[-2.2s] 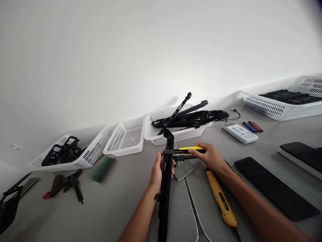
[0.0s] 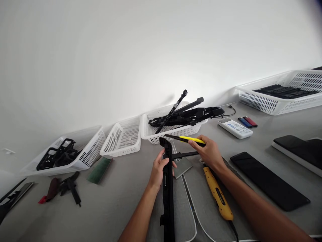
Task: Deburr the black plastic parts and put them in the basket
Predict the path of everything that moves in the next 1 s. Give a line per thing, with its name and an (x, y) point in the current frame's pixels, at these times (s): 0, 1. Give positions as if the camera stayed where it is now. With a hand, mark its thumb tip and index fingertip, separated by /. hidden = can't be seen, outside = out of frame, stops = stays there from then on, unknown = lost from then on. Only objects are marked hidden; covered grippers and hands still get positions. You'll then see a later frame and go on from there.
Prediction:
yellow and black utility knife: (190, 140) (182, 148)
right hand: (189, 140)/(195, 146) (182, 150)/(185, 151)

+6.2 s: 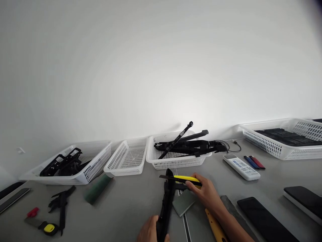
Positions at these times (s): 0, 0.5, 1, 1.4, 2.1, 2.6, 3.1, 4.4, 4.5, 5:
long black plastic part: hidden (170, 184) (172, 182) (166, 184) (169, 181) (169, 180) (165, 179) (165, 173) (166, 174) (167, 176)
yellow and black utility knife: (185, 179) (191, 167) (194, 165) (191, 174) (189, 173) (192, 169) (186, 183) (187, 186) (187, 189) (189, 181)
right hand: (186, 180)/(190, 186) (194, 171)/(193, 173) (193, 169)/(195, 170) (193, 173)/(196, 176) (190, 174)/(194, 178) (192, 174)/(196, 178) (188, 185)/(195, 189) (189, 192)/(196, 192) (189, 190)/(196, 192) (191, 181)/(197, 186)

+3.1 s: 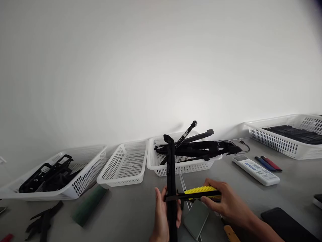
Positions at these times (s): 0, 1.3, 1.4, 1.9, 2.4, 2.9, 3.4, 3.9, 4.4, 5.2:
long black plastic part: (172, 188) (171, 182) (172, 183) (173, 184) (174, 185) (175, 187) (177, 208) (177, 202) (177, 216) (177, 230)
yellow and black utility knife: (196, 193) (199, 197) (200, 201) (201, 190) (201, 190) (203, 183) (202, 185) (205, 182) (203, 185) (204, 182)
left hand: (158, 186)/(176, 192) (166, 184)/(175, 190) (167, 184)/(176, 190) (168, 185)/(173, 186) (169, 187)/(174, 190) (174, 192)/(179, 190) (181, 201)/(186, 192) (179, 194)/(180, 194) (181, 195)/(183, 201) (177, 195)/(182, 195)
right hand: (200, 195)/(209, 199) (202, 205)/(210, 204) (202, 203)/(210, 204) (204, 191)/(211, 196) (204, 191)/(212, 196) (205, 187)/(212, 191) (204, 188)/(211, 192) (208, 185)/(216, 189) (206, 186)/(213, 191) (208, 182)/(215, 188)

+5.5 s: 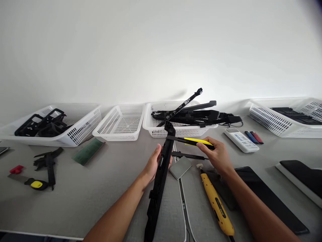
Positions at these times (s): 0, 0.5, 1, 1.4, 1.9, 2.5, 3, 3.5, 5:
long black plastic part: (160, 179) (163, 188) (159, 190) (162, 189) (160, 191) (157, 190) (156, 190) (167, 181) (159, 171)
yellow and black utility knife: (194, 142) (193, 142) (191, 145) (186, 152) (186, 151) (185, 155) (186, 155) (189, 149) (186, 155)
left hand: (161, 143)/(170, 154) (166, 153)/(171, 144) (163, 145)/(170, 150) (160, 141)/(168, 157) (160, 143)/(174, 152) (159, 142)/(172, 152) (159, 142)/(173, 153) (166, 148)/(175, 151) (161, 142)/(170, 160)
right hand: (197, 142)/(200, 148) (196, 142)/(200, 148) (193, 145)/(198, 150) (184, 155)/(179, 150) (184, 155)/(176, 149) (184, 156)/(176, 150) (185, 158)/(176, 153) (186, 152)/(180, 145) (185, 158)/(177, 154)

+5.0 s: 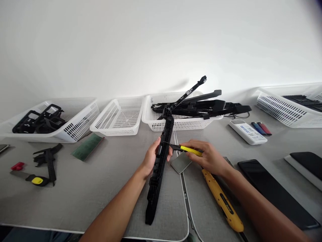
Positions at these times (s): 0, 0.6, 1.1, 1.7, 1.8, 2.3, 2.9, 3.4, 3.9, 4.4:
long black plastic part: (159, 166) (159, 171) (162, 161) (161, 160) (162, 160) (164, 150) (169, 137) (167, 134) (170, 130) (171, 123)
yellow and black utility knife: (188, 149) (188, 150) (189, 147) (188, 154) (188, 151) (189, 150) (192, 145) (187, 153) (188, 150) (187, 154)
left hand: (161, 136)/(171, 154) (161, 135)/(166, 147) (165, 136)/(170, 147) (162, 135)/(169, 146) (162, 135)/(169, 146) (162, 135)/(171, 147) (166, 138)/(173, 149) (160, 134)/(172, 140) (162, 135)/(172, 142) (158, 134)/(171, 144)
right hand: (187, 152)/(178, 147) (188, 153)/(178, 148) (189, 149)/(180, 145) (189, 157)/(178, 154) (189, 155)/(179, 151) (188, 154)/(179, 149) (189, 146)/(182, 140) (187, 156)/(177, 152) (188, 153)/(179, 150) (186, 156)/(178, 153)

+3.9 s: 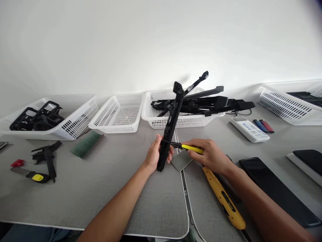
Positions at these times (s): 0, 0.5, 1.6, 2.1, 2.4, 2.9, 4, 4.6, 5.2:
long black plastic part: (171, 127) (172, 120) (165, 120) (167, 122) (167, 129) (164, 134) (170, 139) (169, 142) (169, 147)
yellow and black utility knife: (189, 147) (187, 151) (190, 158) (193, 143) (193, 143) (189, 150) (192, 146) (191, 138) (193, 135)
left hand: (162, 132)/(173, 140) (158, 132)/(171, 141) (166, 136)/(170, 135) (166, 138)/(172, 138) (169, 144)/(170, 142) (162, 133)/(168, 134) (166, 135)/(172, 135) (166, 137)/(171, 140) (168, 138)/(174, 138)
right hand: (189, 150)/(180, 148) (187, 154)/(178, 150) (191, 161)/(181, 160) (191, 144)/(185, 141) (189, 144)/(183, 139) (188, 153)/(181, 151) (190, 149)/(184, 149) (193, 141)/(188, 140) (195, 139)/(191, 138)

